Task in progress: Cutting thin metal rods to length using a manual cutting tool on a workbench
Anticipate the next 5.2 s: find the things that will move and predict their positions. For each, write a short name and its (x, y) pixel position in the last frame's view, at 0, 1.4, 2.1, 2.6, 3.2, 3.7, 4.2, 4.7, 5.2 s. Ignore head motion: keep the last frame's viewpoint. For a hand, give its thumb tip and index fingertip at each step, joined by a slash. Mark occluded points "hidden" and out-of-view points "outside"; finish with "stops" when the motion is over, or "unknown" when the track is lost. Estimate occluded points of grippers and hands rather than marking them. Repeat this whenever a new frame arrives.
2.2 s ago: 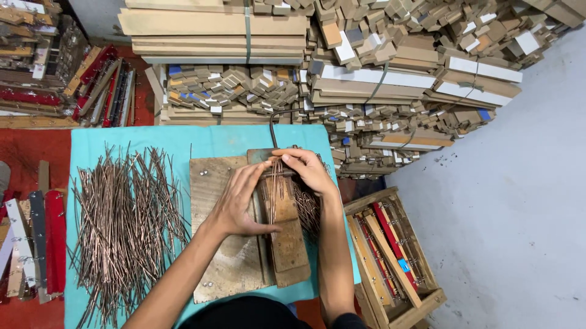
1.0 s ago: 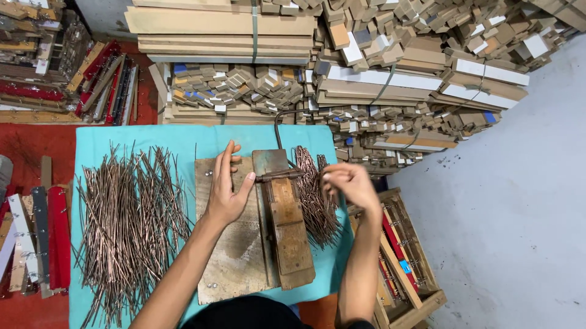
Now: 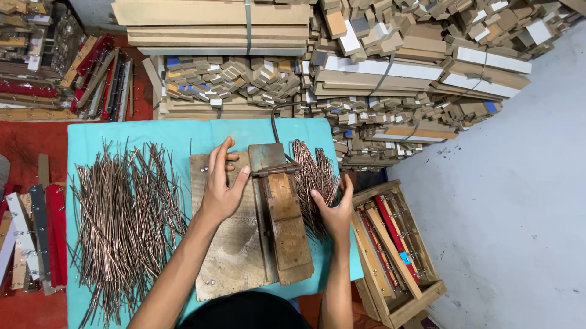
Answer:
small bunch of thin copper rods: hidden hidden hidden hidden hidden (158, 196) (150, 167) (125, 144) (214, 156)
left hand: (246, 169)/(229, 139) (244, 170)/(232, 142) (245, 171)/(233, 143) (161, 189)/(139, 172) (146, 201)/(120, 173) (163, 211)/(154, 190) (146, 183)/(147, 168) (131, 151)/(126, 132) (219, 165)/(220, 148)
right hand: (312, 194)/(348, 175) (298, 190)/(324, 173) (301, 194)/(309, 182) (303, 194)/(312, 179) (308, 195)/(316, 181) (308, 196)/(315, 183) stops

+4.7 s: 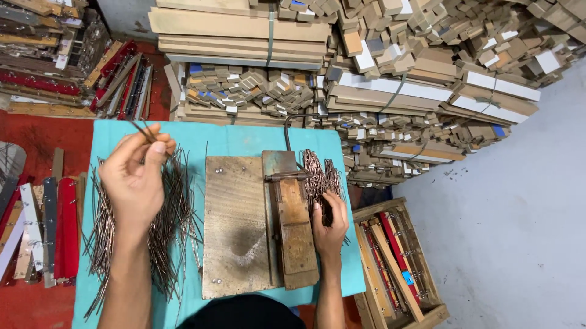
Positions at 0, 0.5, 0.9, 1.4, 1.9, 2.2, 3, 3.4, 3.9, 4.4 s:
bent metal lever handle of the tool: (286, 134) (286, 134) (286, 134) (286, 134) (286, 134) (286, 134) (286, 134) (286, 134) (290, 132) (293, 116)
small bunch of thin copper rods: (151, 139) (234, 155) (228, 154) (244, 111) (278, 123) (293, 139) (295, 167) (296, 168) (296, 167) (294, 204)
left hand: (161, 144)/(157, 127) (236, 165)/(239, 149) (230, 163)/(230, 147) (253, 130)/(243, 106) (277, 140)/(268, 117) (292, 156)/(285, 134) (292, 166)/(290, 152) (294, 167)/(291, 151) (294, 167)/(289, 151) (274, 132)/(271, 122)
right hand: (318, 205)/(322, 194) (317, 204)/(323, 194) (319, 203)/(324, 194) (320, 203)/(325, 193) (319, 201)/(329, 188) (309, 198)/(319, 182) (333, 195)/(338, 180) (317, 150)/(314, 157) (285, 128)/(295, 145) (286, 140)/(298, 141)

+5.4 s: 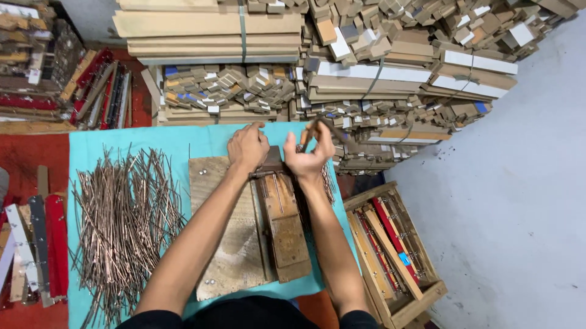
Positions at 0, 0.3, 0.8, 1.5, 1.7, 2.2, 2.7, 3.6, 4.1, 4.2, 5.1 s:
bent metal lever handle of the tool: (316, 123) (336, 253) (341, 246) (281, 90) (279, 89) (269, 130) stops
small bunch of thin copper rods: (277, 187) (277, 187) (277, 187) (277, 187) (277, 187) (277, 187) (277, 187) (328, 142) (315, 193) (312, 197) hidden
left hand: (260, 135)/(264, 128) (260, 137)/(262, 130) (261, 137)/(261, 130) (263, 138)/(261, 131) (263, 137)/(261, 131) (255, 151)/(253, 133) (274, 254)/(257, 166) (240, 173)/(206, 143) (234, 171)/(210, 147) (235, 172)/(212, 147) (159, 194)/(143, 179)
right hand: (290, 134)/(305, 125) (304, 214)/(314, 197) (318, 190)/(315, 184) (280, 130)/(277, 135) (284, 127)/(280, 137) (279, 137)/(283, 152) (284, 136)/(281, 135) (341, 126)/(346, 119) (318, 203)/(318, 194) (309, 205)/(309, 194) (301, 192)/(303, 185)

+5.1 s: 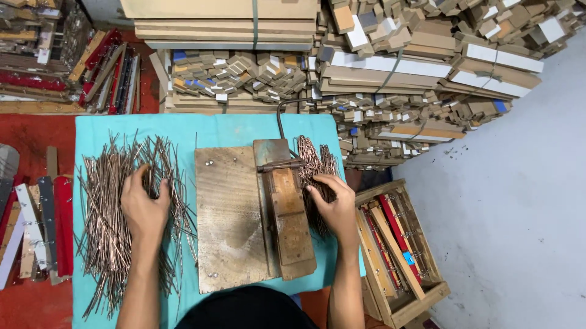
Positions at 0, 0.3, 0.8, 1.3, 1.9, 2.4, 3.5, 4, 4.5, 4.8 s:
small bunch of thin copper rods: hidden hidden hidden (144, 184) (138, 171) (114, 150) (230, 158) (229, 111) (250, 115) (244, 104)
left hand: (163, 182)/(147, 167) (157, 181)/(131, 162) (159, 184)/(135, 163) (153, 195)/(147, 174) (136, 181)/(138, 161) (122, 157)/(115, 134) (233, 159)/(238, 145) (238, 120)/(236, 97) (248, 113)/(243, 87) (247, 107)/(243, 82)
right hand: (308, 187)/(311, 180) (302, 192)/(302, 183) (303, 197)/(305, 189) (303, 200)/(303, 193) (303, 201)/(303, 194) (303, 201)/(304, 194) (306, 201)/(304, 193) (303, 197)/(301, 189) (307, 186)/(312, 172) (307, 184)/(313, 172)

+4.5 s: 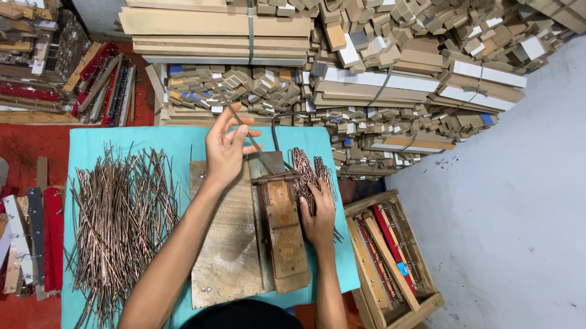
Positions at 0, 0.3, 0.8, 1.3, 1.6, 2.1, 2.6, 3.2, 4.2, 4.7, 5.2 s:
bent metal lever handle of the tool: (274, 133) (274, 133) (274, 133) (274, 133) (274, 133) (274, 133) (274, 133) (274, 133) (274, 133) (278, 116) (277, 114)
small bunch of thin copper rods: (245, 131) (241, 120) (250, 129) (278, 169) (277, 172) (276, 169) (275, 168) (274, 171) (277, 170) (277, 172) (277, 207)
left hand: (244, 128)/(239, 104) (243, 123)/(239, 99) (251, 134)/(249, 114) (280, 167)/(274, 147) (280, 171)/(277, 148) (278, 166)/(276, 144) (278, 165)/(275, 143) (278, 170)/(277, 147) (281, 170)/(277, 149) (282, 170)/(278, 147) (258, 136)/(261, 129)
right hand: (302, 199)/(307, 184) (302, 197)/(308, 184) (302, 197)/(308, 184) (303, 196)/(309, 183) (311, 198)/(315, 183) (311, 198)/(324, 181) (315, 198)/(329, 181) (283, 225)/(300, 185) (289, 143)/(289, 147) (271, 145)/(285, 147) (277, 140)/(282, 152)

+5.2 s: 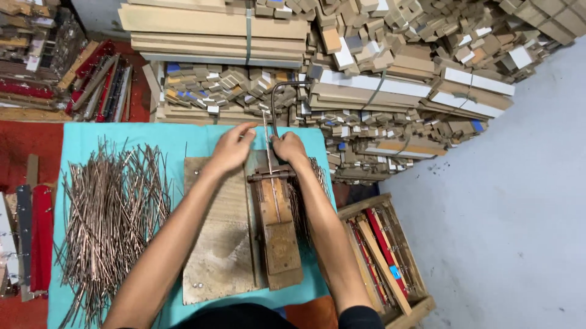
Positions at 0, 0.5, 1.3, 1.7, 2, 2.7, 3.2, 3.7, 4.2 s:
bent metal lever handle of the tool: (274, 111) (286, 91) (323, 257) (331, 252) (347, 193) (297, 98) (271, 131) stops
small bunch of thin copper rods: (271, 167) (271, 167) (271, 167) (271, 167) (271, 167) (271, 167) (271, 167) (271, 167) (267, 192)
left hand: (254, 131)/(257, 125) (263, 140)/(263, 143) (260, 140)/(263, 140) (259, 140)/(261, 139) (258, 140)/(261, 139) (259, 141)/(261, 140) (261, 134)/(265, 130) (264, 232)/(260, 154) (269, 247)/(268, 166)
right hand: (273, 137)/(278, 150) (274, 115)/(287, 137) (302, 236)/(307, 213) (314, 204)/(308, 195) (317, 155)/(301, 148) (296, 136)/(281, 141) (281, 153)/(278, 165) (283, 150)/(280, 165) (275, 164)/(266, 158)

